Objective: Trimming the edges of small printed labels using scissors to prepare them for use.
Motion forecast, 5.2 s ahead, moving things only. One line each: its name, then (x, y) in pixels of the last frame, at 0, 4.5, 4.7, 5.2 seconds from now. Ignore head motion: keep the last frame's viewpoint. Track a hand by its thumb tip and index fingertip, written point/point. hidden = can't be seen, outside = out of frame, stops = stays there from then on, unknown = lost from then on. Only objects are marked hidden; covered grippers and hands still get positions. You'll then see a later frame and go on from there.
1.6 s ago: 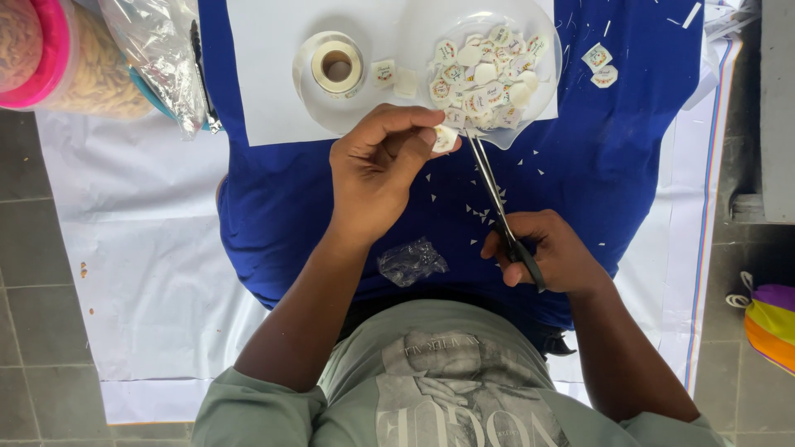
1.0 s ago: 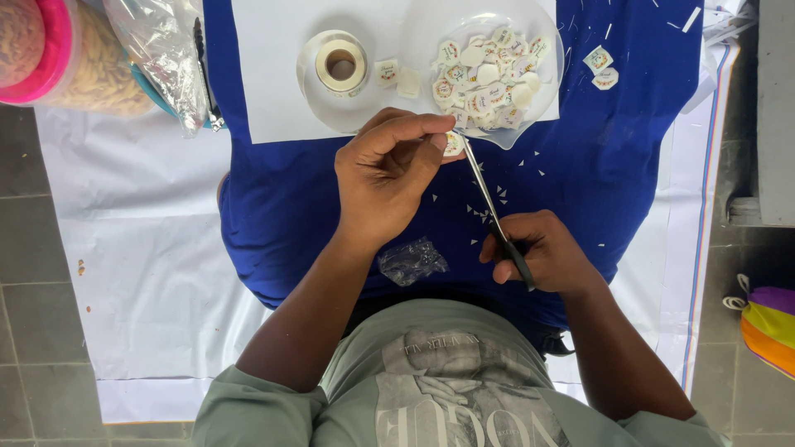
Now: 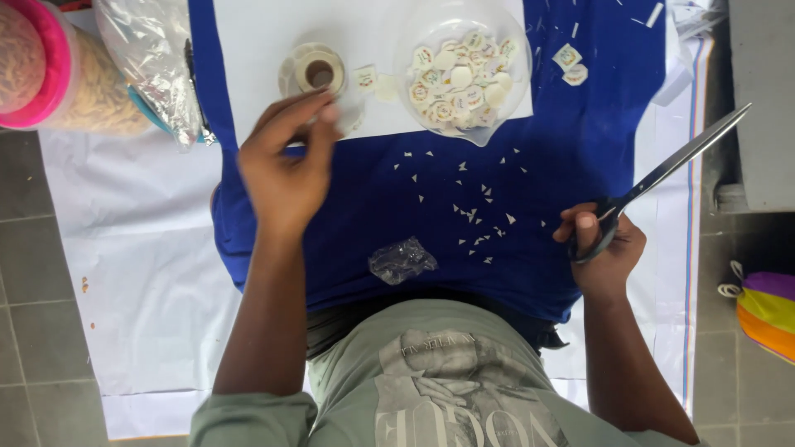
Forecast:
left hand: (337, 114)/(328, 96) (264, 260)/(217, 260) (270, 261)/(224, 262) (268, 269)/(222, 258)

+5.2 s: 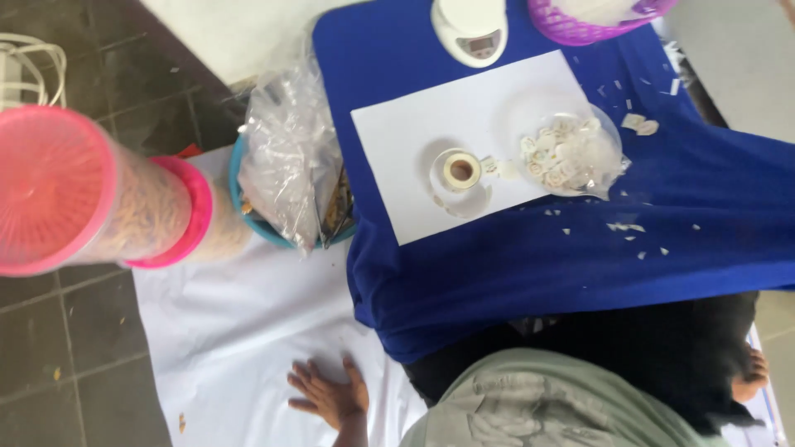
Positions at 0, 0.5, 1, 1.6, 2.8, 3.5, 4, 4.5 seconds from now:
black-handled scissors: hidden hidden (756, 196) (785, 162) (784, 111) (776, 107) (787, 104) (784, 102)
crumpled clear plastic wrap: (598, 165) (598, 165) (598, 165) (598, 165) (543, 64) (531, 62) stops
left hand: (348, 360)/(306, 364) (337, 349)/(311, 351) (365, 354)/(299, 382) (310, 368)/(287, 376) (538, 86)/(527, 68) (493, 128)/(490, 107) (463, 160)/(451, 139) (466, 165)/(468, 157)

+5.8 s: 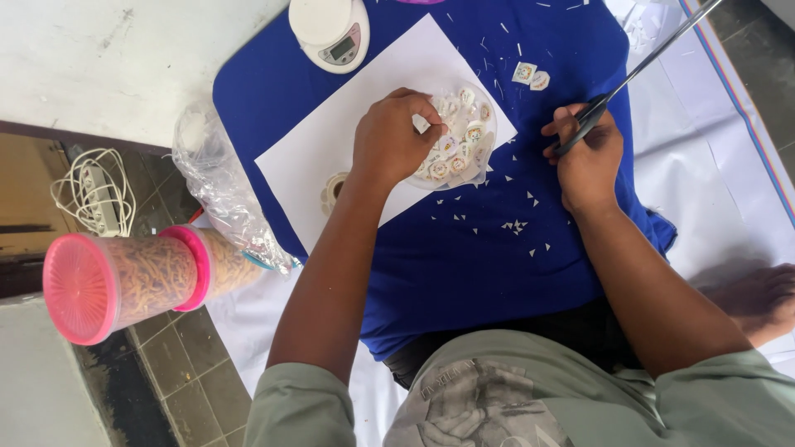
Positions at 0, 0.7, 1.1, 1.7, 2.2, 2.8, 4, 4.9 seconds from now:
black-handled scissors: (609, 98) (599, 102) (514, 163) (467, 201) (466, 204) (470, 203) stops
small printed label: (440, 125) (436, 125) (420, 145) (416, 136) (415, 135) (420, 131) (417, 138) (426, 140)
left hand: (432, 129)/(434, 126) (434, 129)/(423, 132) (414, 153)/(410, 146) (411, 146)/(407, 134) (408, 144)/(404, 134) (414, 143)/(410, 131) (411, 137)/(405, 124) (427, 144)/(417, 129)
right hand: (561, 107)/(563, 119) (552, 114)/(553, 124) (490, 205)/(486, 190) (464, 240)/(467, 235) (462, 239)/(472, 243) (464, 238)/(477, 247) (473, 242)/(484, 248) (471, 234)/(486, 242)

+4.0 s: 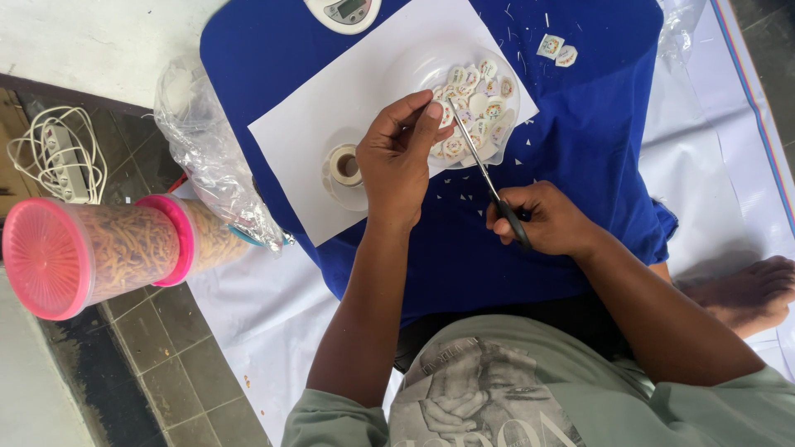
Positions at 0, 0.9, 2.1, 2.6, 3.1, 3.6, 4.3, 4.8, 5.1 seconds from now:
black-handled scissors: (492, 189) (495, 186) (517, 165) (495, 184) (495, 191) (496, 189) (502, 183) (500, 192) (499, 191)
small printed label: (441, 113) (451, 115) (456, 128) (442, 112) (443, 117) (442, 120) (440, 112) (442, 121) (444, 121)
left hand: (436, 111)/(429, 96) (452, 119)/(441, 102) (454, 141)/(444, 132) (430, 113)/(436, 98) (437, 118)/(438, 97) (437, 120)/(438, 100) (431, 116)/(432, 94) (436, 125)/(423, 79) (439, 124)/(427, 85)
right hand: (490, 227)/(500, 234) (488, 218)/(502, 228) (507, 198)/(504, 207) (497, 225)/(497, 224) (497, 227)/(503, 231) (496, 227)/(505, 233) (504, 221)/(509, 228) (499, 232)/(503, 232) (499, 230)/(506, 232)

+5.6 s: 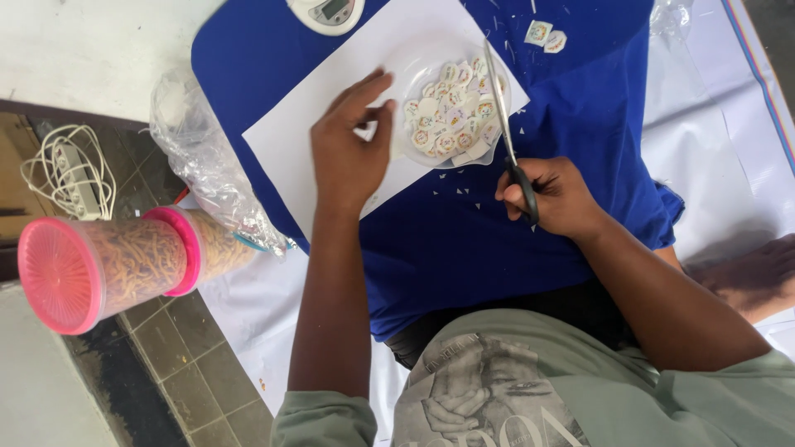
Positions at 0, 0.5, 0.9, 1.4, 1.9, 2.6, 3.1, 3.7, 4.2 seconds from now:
black-handled scissors: (512, 158) (513, 153) (514, 150) (513, 150) (488, 184) (492, 185) stops
small printed label: hidden hidden hidden (379, 132) (405, 112) (425, 111) (427, 109) (431, 99) (434, 100)
left hand: (392, 109)/(388, 79) (392, 154)/(382, 115) (393, 156)/(392, 141) (376, 140)/(374, 131) (402, 119)/(404, 108) (422, 117)/(423, 107) (424, 114)/(423, 104) (429, 107)/(423, 100) (432, 108)/(426, 101)
right hand: (504, 195)/(501, 197) (503, 185)/(502, 195) (505, 181)/(501, 193) (505, 181)/(501, 193) (489, 221)/(494, 218) (493, 220)/(502, 226) stops

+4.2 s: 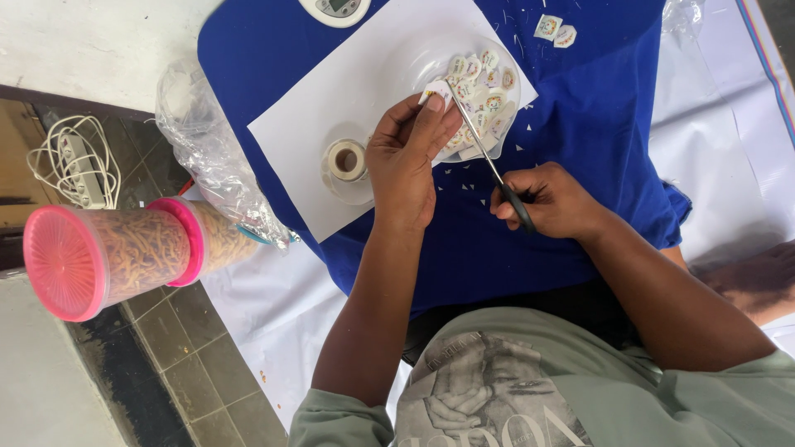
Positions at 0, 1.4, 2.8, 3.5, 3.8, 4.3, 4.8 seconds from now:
black-handled scissors: (498, 179) (495, 170) (495, 176) (497, 173) (495, 179) (516, 156) (517, 152)
small printed label: (436, 96) (449, 111) (434, 104) (431, 104) (433, 102) (437, 103) hidden
left hand: (435, 104)/(428, 97) (453, 116)/(443, 106) (430, 108)/(423, 101) (422, 108)/(415, 103) (425, 109)/(416, 108) (434, 105)/(425, 94) (380, 135)/(374, 118)
right hand: (494, 214)/(504, 220) (496, 208)/(493, 211) (498, 214)/(500, 220) (498, 211)/(498, 216) (495, 216)/(501, 221) (507, 192)/(507, 203) (510, 185)/(506, 193)

